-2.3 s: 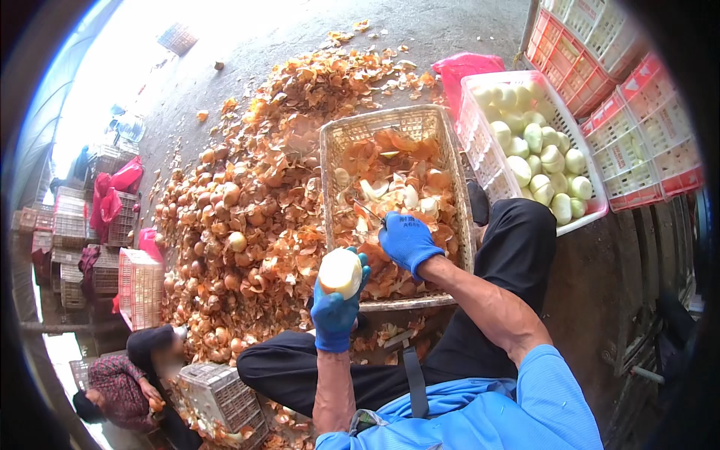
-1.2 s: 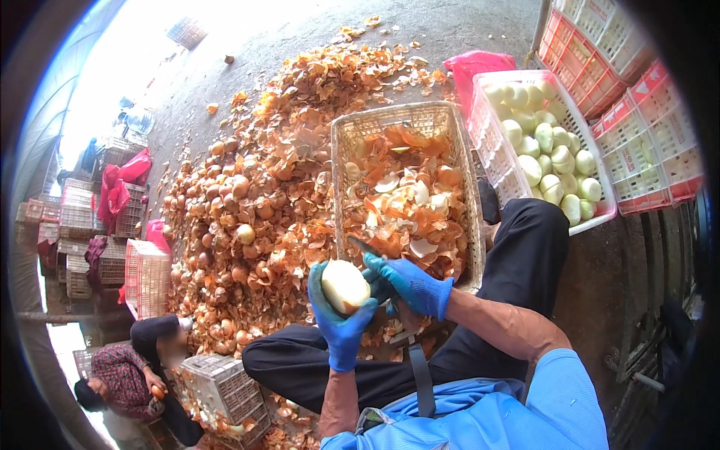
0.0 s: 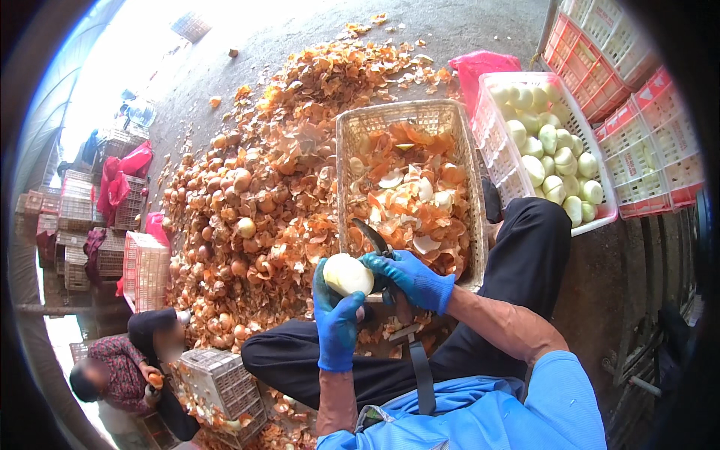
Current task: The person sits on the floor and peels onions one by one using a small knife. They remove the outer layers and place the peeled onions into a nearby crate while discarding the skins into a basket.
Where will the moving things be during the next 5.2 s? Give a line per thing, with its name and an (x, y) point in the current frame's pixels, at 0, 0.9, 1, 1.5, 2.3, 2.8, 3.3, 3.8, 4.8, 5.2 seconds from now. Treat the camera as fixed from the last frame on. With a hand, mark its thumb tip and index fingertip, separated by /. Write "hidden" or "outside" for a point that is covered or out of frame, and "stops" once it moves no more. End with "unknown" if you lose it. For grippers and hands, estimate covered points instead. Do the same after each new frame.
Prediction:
small curved knife: (376, 240) (365, 256) (363, 258) (367, 249) (365, 273) (350, 294) (367, 272) (354, 285) (385, 223) (361, 281)
left hand: (356, 293)/(330, 261) (347, 290)/(336, 274) (349, 291)/(335, 275) (342, 296)/(342, 272) (329, 297)/(344, 273) (326, 296)/(337, 275) (332, 298)/(338, 269) (328, 288)/(338, 270) (344, 295)/(325, 264) (365, 296)/(324, 271)
right hand: (370, 262)/(360, 265) (366, 286)/(373, 272) (367, 286)/(374, 275) (370, 273)/(373, 269) (368, 285)/(363, 277) (374, 295)/(374, 285) (375, 279)/(382, 273) (378, 290)/(380, 283) (391, 229)/(395, 229) (387, 284)/(390, 279)

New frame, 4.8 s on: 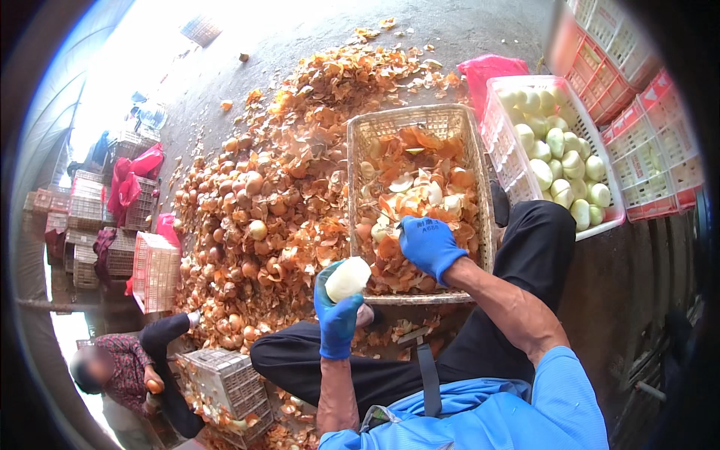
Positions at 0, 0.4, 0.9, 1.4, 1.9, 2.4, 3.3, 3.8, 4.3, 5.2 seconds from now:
peeled white onion: (348, 279) (352, 287) (364, 294) (352, 283) (362, 289) (368, 280) (354, 293) (363, 296) (358, 295) (357, 289)
small curved knife: (397, 226) (372, 283) (399, 264) (394, 236) (403, 222) (387, 249) (369, 291) (383, 296) (390, 281) (373, 279)
left hand: (356, 296)/(338, 266) (376, 297)/(337, 272) (386, 310)/(349, 276) (348, 294)/(348, 268) (352, 290)/(360, 273) (386, 289)/(353, 268) (374, 302)/(351, 279) (380, 309)/(361, 283) (387, 312)/(346, 275) (385, 297)/(351, 273)
right hand: (402, 232)/(406, 233) (398, 286)/(400, 282) (414, 268)/(417, 268) (391, 256)/(391, 262) (396, 240)/(400, 246) (382, 267)/(373, 277) (387, 297)/(392, 289) (396, 293)/(401, 290) (389, 283)/(391, 276) (393, 284)/(397, 279)

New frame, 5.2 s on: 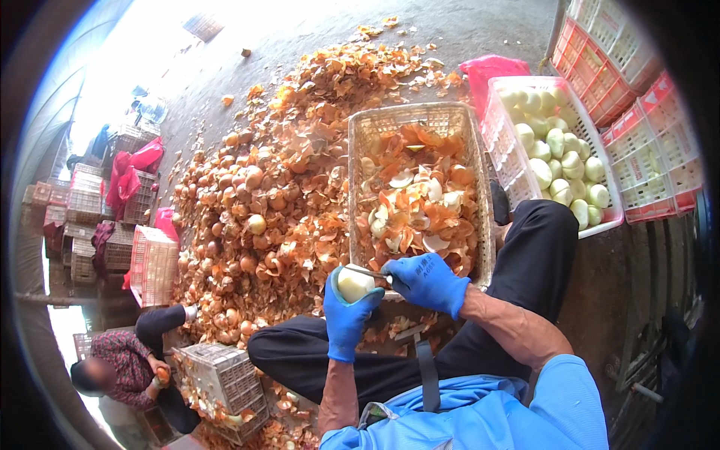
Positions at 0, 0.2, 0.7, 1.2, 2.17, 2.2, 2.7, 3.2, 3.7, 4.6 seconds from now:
peeled white onion: (356, 283) (354, 285) (365, 289) (351, 282) (346, 284) (347, 283) (351, 290) (341, 284) stops
small curved knife: (371, 273) (371, 285) (384, 283) (389, 243) (388, 240) (387, 240) (378, 246) (373, 288) (372, 296) (360, 315)
left hand: (383, 291)/(349, 267) (381, 295)/(349, 272) (387, 299)/(356, 278) (367, 291)/(343, 267) (313, 280)/(351, 266) (314, 279)/(351, 266) (327, 280)/(357, 272) (326, 280)/(351, 264) (326, 281)/(354, 264) (317, 282)/(346, 268)
right hand: (391, 279)/(395, 274) (397, 284)/(398, 279) (404, 280)/(404, 277) (396, 257)/(398, 258) (378, 263)/(376, 269) (377, 264)/(378, 269) (377, 269)/(375, 272) (385, 305)/(391, 302) (387, 308)/(395, 303) (384, 321)/(382, 310)

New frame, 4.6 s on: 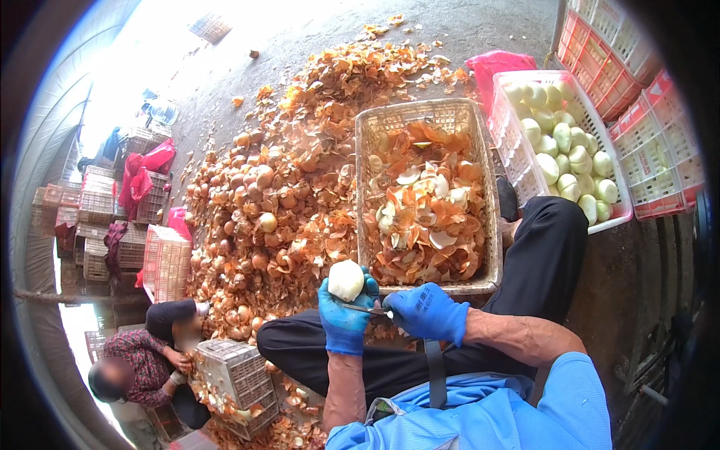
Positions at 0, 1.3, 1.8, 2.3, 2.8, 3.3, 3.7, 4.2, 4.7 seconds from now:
peeled white onion: (345, 280) (330, 241) (516, 150) (614, 189) (617, 204) stops
small curved knife: (366, 309) (410, 237) (370, 249) (374, 232) (378, 210) (390, 206) (393, 202) hidden hidden
left hand: (325, 277)/(353, 263) (300, 243)/(322, 229) (502, 129)/(506, 138) (618, 177)/(610, 184) (605, 198)/(596, 194) (606, 199)/(605, 204) (599, 179)/(598, 180) (593, 164)/(593, 165) (597, 221)/(610, 211)
right hand: (389, 316)/(388, 305) (394, 251)/(394, 261) (358, 247)/(351, 260) (349, 239)/(337, 245) (371, 223)/(355, 231) (382, 214)/(367, 222) (381, 215)/(366, 224) (379, 219)/(364, 229) (359, 247)/(356, 259)

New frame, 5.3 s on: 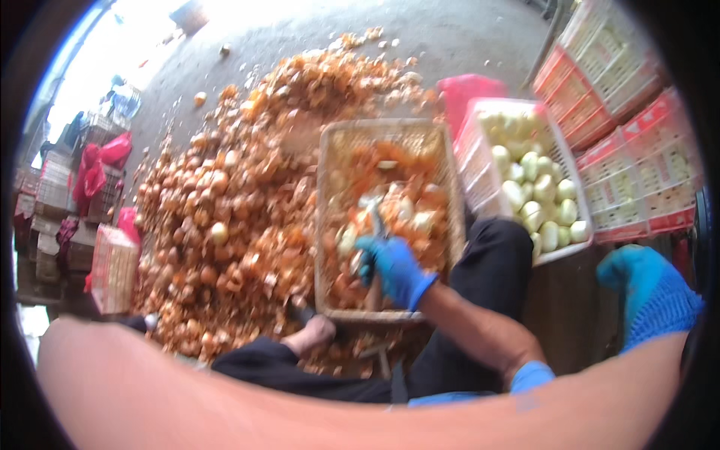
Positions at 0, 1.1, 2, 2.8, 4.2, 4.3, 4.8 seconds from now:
small curved knife: (376, 224) (376, 215) (363, 224) (360, 246) (330, 248) (347, 248) (350, 252)
brown-skinned onion: hidden (223, 291) (252, 300) (333, 270) (311, 277) (317, 277) (326, 286)
left hand: (492, 349)/(508, 326) (227, 298)/(216, 285) (260, 297)/(248, 295) (336, 285)/(326, 259) (312, 290)/(295, 260) (317, 293)/(302, 259) (338, 303)/(316, 269)
right hand: (362, 248)/(360, 259) (367, 234)/(370, 239) (353, 243)/(353, 250) (346, 264)/(340, 267) (327, 280)/(322, 275) (336, 281)/(329, 272) (341, 280)/(336, 274)

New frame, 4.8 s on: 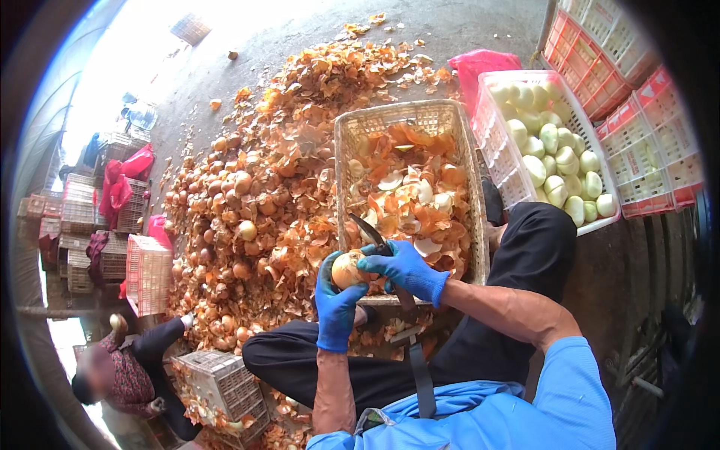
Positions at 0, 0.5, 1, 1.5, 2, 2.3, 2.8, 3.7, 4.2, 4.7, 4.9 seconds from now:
small curved knife: (372, 235) (374, 251) (385, 305) (382, 309) (376, 309) (379, 305) (380, 298) (361, 268) (377, 242) (384, 239) (394, 228)
brown-skinned onion: (351, 270) (351, 282) (359, 309) (360, 311) (362, 311) (361, 308) (361, 306) (361, 303) (366, 291) (355, 299) (345, 299)
left hand: (364, 286)/(341, 254) (367, 294)/(342, 266) (377, 314)/(346, 297) (379, 316)/(346, 299) (380, 317)/(347, 299) (377, 314)/(348, 296) (374, 316)/(350, 293) (377, 325)/(358, 285) (382, 313)/(356, 273) (373, 309)/(347, 283) (350, 311)/(335, 280)
right hand: (365, 262)/(361, 257) (375, 267)/(378, 270) (394, 315)/(404, 314) (393, 319)/(401, 316) (390, 321)/(398, 316) (387, 320)/(394, 319) (396, 308)/(400, 303) (377, 292)/(372, 285) (379, 273)/(376, 272) (380, 269)/(384, 274) (389, 260)/(394, 262)

